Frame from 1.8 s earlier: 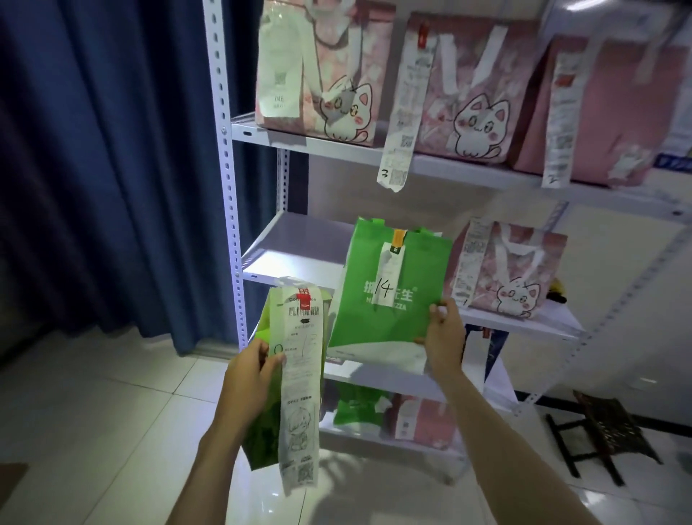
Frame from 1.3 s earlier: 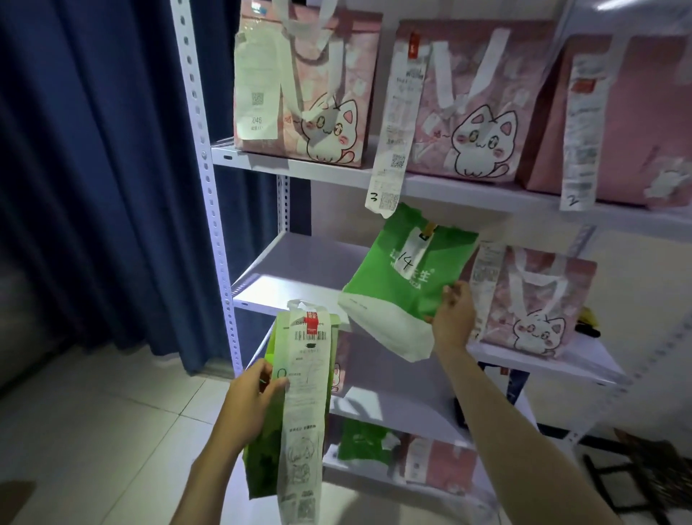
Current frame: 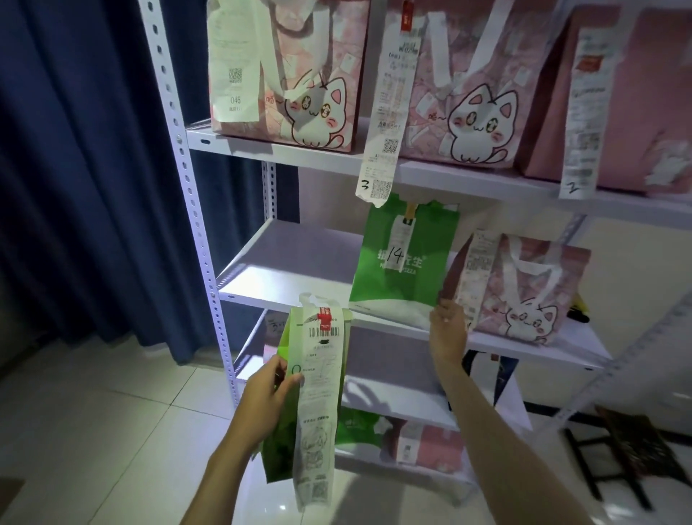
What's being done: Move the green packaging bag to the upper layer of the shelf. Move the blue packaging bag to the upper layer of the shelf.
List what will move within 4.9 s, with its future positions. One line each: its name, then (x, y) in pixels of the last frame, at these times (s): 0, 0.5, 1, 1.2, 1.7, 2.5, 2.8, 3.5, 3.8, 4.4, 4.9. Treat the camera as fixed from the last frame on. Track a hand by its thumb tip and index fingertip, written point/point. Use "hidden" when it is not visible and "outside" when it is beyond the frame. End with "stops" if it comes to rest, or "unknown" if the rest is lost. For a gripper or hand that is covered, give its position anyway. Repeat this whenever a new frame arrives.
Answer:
narrow light green bag with long receipt: (308, 392) (341, 447) (376, 435) (379, 421) (375, 380) (381, 365) (373, 373) stops
blue paper bag with white receipt: (489, 379) (489, 379) (489, 379) (489, 379) (489, 379) (489, 379) (489, 379) (489, 379) (489, 379) (481, 402) (448, 453)
left hand: (304, 375)/(299, 375) (336, 424)/(331, 426) (365, 415)/(357, 423) (367, 403)/(357, 408) (364, 369)/(357, 373) (371, 357)/(361, 362) (366, 368)/(357, 367) (448, 398)/(443, 401) (470, 385)/(461, 384) (465, 399)/(462, 397) (428, 446)/(425, 436)
right hand: (434, 315)/(438, 305) (373, 448)/(368, 451) (407, 442)/(405, 445) (406, 425)/(403, 428) (397, 377)/(397, 382) (398, 371)/(398, 373) (419, 385)/(418, 379) (511, 419)/(505, 418) (510, 402)/(510, 392) (499, 411)/(496, 418) (473, 457)/(470, 461)

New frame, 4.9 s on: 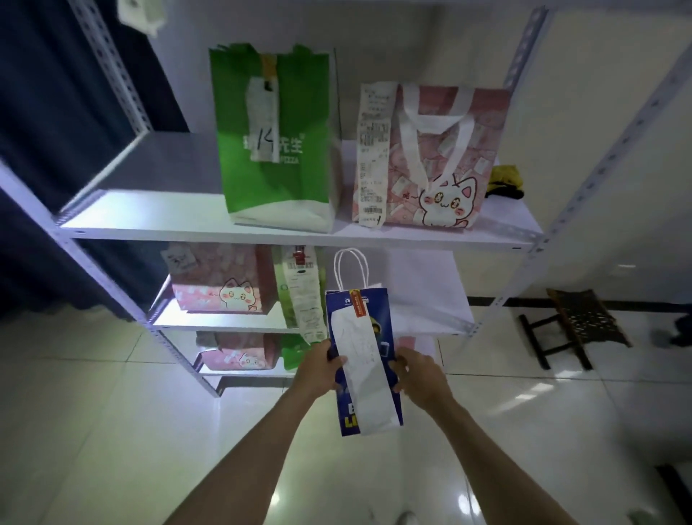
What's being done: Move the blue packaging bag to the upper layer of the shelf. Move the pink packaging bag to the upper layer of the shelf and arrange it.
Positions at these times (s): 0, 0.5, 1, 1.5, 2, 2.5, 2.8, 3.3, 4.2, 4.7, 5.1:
blue paper bag with white receipt: (363, 360) (249, 345) (158, 255) (124, 179) (126, 141) (123, 145) stops
left hand: (344, 358)/(342, 347) (219, 341)/(212, 346) (117, 248)/(115, 253) (85, 169)/(82, 173) (90, 132)/(88, 141) (92, 146)/(95, 159) (92, 156)/(91, 161) (101, 202)/(98, 206) (198, 265)/(195, 269) (327, 229)/(327, 233) (351, 203)/(355, 206)
right hand: (393, 359)/(392, 363) (288, 351)/(286, 355) (213, 262)/(210, 260) (169, 185)/(166, 183) (164, 155)/(161, 155) (162, 158)/(162, 162) (170, 166)/(168, 164) (152, 216)/(151, 225) (239, 269)/(236, 277) (383, 250)/(380, 255) (456, 225)/(452, 229)

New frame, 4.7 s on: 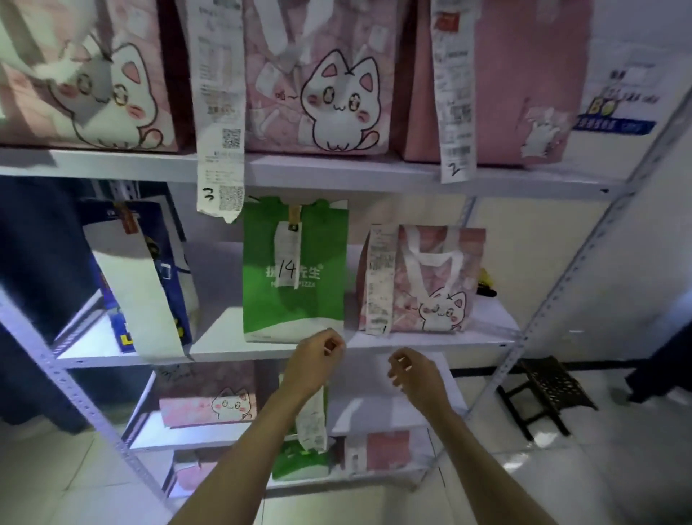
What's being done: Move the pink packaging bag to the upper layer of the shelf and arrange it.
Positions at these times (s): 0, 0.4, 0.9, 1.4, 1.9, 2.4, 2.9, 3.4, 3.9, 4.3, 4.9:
pink cat bag with receipt marked 1: (422, 279) (422, 279) (420, 278) (424, 274) (436, 293) (399, 365) (54, 439) outside outside outside hidden
pink cat bag with receipt 046: (86, 67) (86, 67) (86, 67) (86, 67) (86, 67) (86, 67) (86, 67) (86, 67) (90, 40) (80, 33) outside
left hand: (343, 347)/(344, 351) (363, 320)/(366, 323) (378, 305)/(373, 302) (394, 299)/(389, 308) (396, 309)/(392, 313) (329, 390)/(332, 396) outside outside outside outside unknown
right hand: (393, 361)/(391, 366) (453, 332)/(451, 336) (472, 294)/(474, 293) (472, 290)/(473, 284) (486, 306)/(489, 304) (471, 381)/(476, 383) (214, 431)/(200, 435) (160, 210)/(156, 183) (150, 103)/(145, 113) (157, 104)/(148, 122) (35, 136)/(15, 144)

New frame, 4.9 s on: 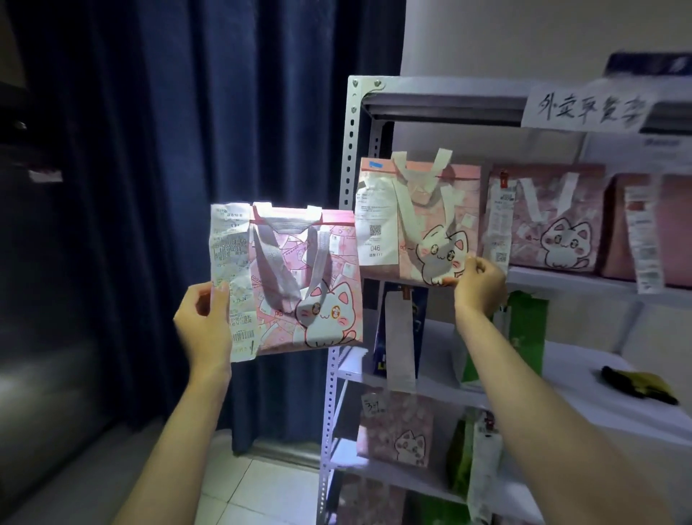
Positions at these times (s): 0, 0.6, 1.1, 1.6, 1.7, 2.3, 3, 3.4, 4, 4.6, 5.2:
pink cat bag with receipt marked 1: (288, 279) (344, 296) (435, 248) (451, 214) (449, 206) (431, 206) (434, 206) stops
pink cat bag with receipt 046: (417, 223) (484, 298) (570, 312) (574, 304) (571, 300) (560, 293) (550, 296) (545, 298) (584, 380) (505, 520) (391, 490)
left hand: (222, 284)/(225, 289) (275, 296)/(279, 305) (374, 249)/(373, 255) (400, 215)/(402, 220) (401, 207)/(402, 211) (390, 207)/(389, 213) (393, 205)/(391, 214) (392, 221)/(379, 220) (523, 350)/(516, 345) (468, 508)/(460, 496) (351, 479)/(350, 481)
right hand: (474, 258)/(462, 260) (565, 337)/(551, 339) (671, 356)/(646, 363) (664, 341)/(641, 347) (659, 335)/(635, 343) (632, 328)/(615, 334) (623, 329)/(605, 334) (619, 333)/(602, 334) (690, 433)/(668, 440) outside (452, 517)/(445, 521)

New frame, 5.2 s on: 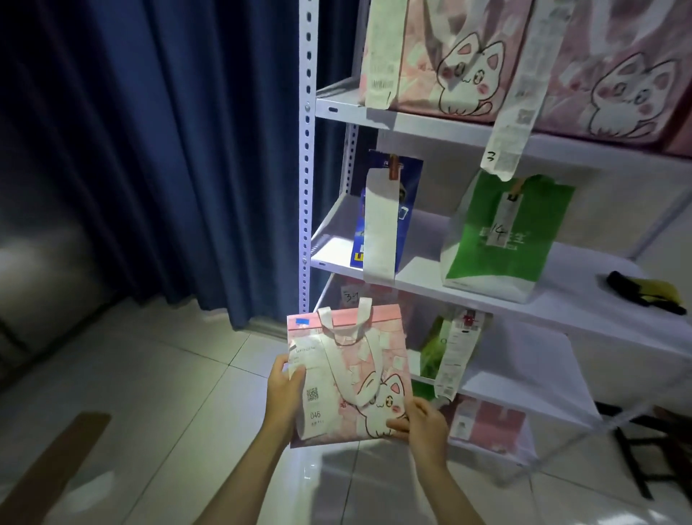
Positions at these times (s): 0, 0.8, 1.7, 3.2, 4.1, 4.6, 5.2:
pink cat bag with receipt 046: (348, 376) (345, 357) (294, 368) (489, 415) (525, 356) (540, 360) (528, 367)
pink cat bag with small label 3-9: (362, 296) (362, 296) (372, 321) (657, 371) (632, 289) (614, 271) (616, 267)
left hand: (304, 365)/(303, 366) (310, 349)/(310, 347) (266, 367)/(265, 364) (436, 381)/(438, 379) (480, 328)/(479, 327) (490, 341)/(495, 342) (480, 344)/(482, 343)
right hand: (407, 403)/(400, 405) (401, 371)/(397, 374) (393, 337)/(392, 340) outside outside/(691, 315) (680, 288)/(669, 295) (659, 348)/(659, 345)

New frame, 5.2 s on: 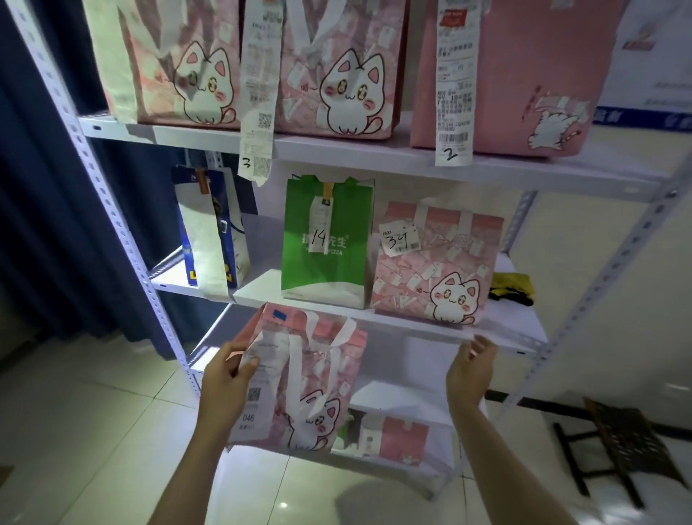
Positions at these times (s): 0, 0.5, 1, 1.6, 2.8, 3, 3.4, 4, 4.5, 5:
pink cat bag with receipt 046: (295, 379) (187, 392) (180, 425) (181, 397) (242, 340) stops
left hand: (256, 358)/(255, 356) (180, 367)/(177, 363) (148, 398)/(147, 399) (155, 389)/(155, 385) (214, 336)/(216, 337) (206, 348)/(206, 348) (225, 369)/(226, 375) (244, 371)/(244, 378) (237, 362)/(233, 370) (212, 321)/(213, 328)
right hand: (470, 343)/(475, 340) (300, 414)/(292, 427) (259, 448)/(252, 459) (250, 414)/(245, 423) (279, 357)/(277, 361) (274, 368)/(273, 373) (297, 387)/(293, 400) (330, 397)/(328, 407) (323, 392)/(324, 406) (274, 338)/(272, 350)

